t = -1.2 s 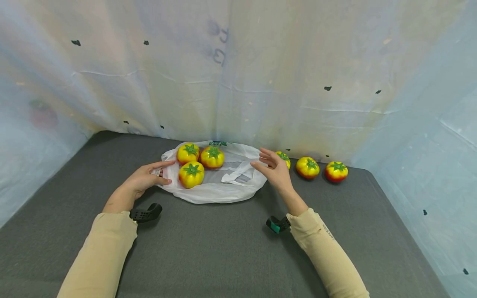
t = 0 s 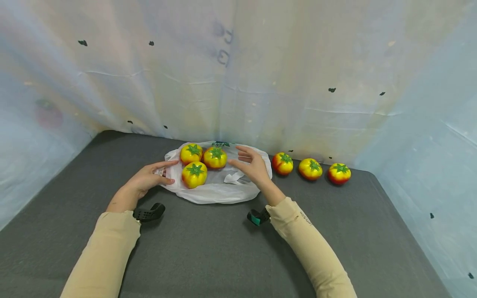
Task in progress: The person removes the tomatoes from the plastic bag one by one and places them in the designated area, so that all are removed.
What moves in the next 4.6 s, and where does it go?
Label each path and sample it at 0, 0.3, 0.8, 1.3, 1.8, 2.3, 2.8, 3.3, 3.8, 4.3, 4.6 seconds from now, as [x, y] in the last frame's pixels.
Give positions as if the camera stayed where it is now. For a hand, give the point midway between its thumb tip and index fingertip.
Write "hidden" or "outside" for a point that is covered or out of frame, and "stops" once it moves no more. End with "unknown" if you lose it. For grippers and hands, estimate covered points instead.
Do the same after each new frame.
yellow-red tomato: [215, 158] [215, 158] [215, 158] [215, 158] [215, 158] [215, 158] [218, 159] [222, 160] [230, 162] [240, 165] [244, 167]
right hand: [229, 154] [225, 153] [218, 152] [214, 152] [213, 154] [213, 155] [215, 156] [220, 157] [228, 160] [239, 163] [243, 164]

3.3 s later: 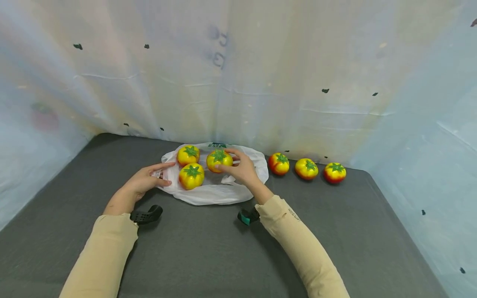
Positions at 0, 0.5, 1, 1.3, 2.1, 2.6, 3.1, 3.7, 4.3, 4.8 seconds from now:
yellow-red tomato: [219, 161] [227, 163] [237, 166] [241, 167] [256, 170] [267, 173] [274, 177] [279, 182] stops
right hand: [217, 158] [225, 161] [235, 164] [239, 165] [255, 168] [266, 170] [275, 175] [279, 179] stops

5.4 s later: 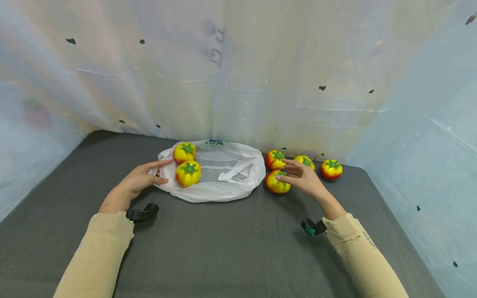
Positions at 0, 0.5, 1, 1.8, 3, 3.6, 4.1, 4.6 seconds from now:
right hand: [278, 169] [271, 165] [258, 161] [236, 161] [203, 166] [193, 168] [188, 170] [186, 171]

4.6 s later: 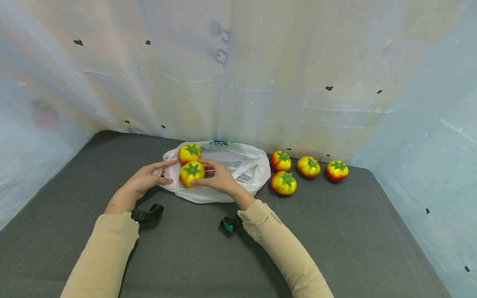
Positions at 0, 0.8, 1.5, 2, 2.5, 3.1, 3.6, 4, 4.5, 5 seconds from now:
yellow-red tomato: [192, 174] [198, 174] [207, 173] [215, 171] [225, 166] [237, 160] [249, 159] [262, 159] [272, 160] [286, 160]
right hand: [191, 172] [196, 172] [206, 171] [215, 169] [224, 164] [236, 158] [250, 157] [261, 158] [273, 158] [287, 158]

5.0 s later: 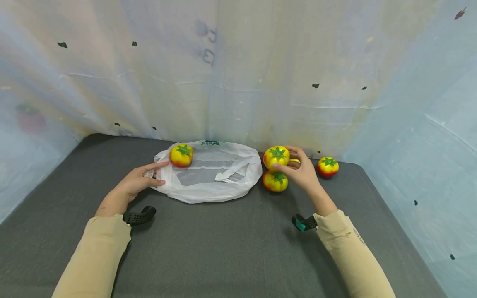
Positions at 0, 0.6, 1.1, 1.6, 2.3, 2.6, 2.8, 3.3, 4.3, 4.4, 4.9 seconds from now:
yellow-red tomato: [277, 158] [292, 160] [302, 166] [305, 173] [304, 183] stops
right hand: [278, 156] [294, 158] [304, 164] [308, 171] [306, 181] [306, 181] [306, 181] [312, 175] [301, 154] [298, 153] [282, 150]

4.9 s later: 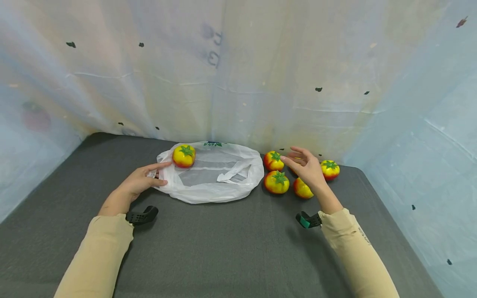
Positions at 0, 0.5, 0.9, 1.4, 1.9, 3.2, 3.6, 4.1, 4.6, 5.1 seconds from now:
right hand: [284, 152] [270, 150] [261, 150] [250, 151] [241, 155] [209, 156] [201, 155] [192, 152] [186, 150] [182, 151]

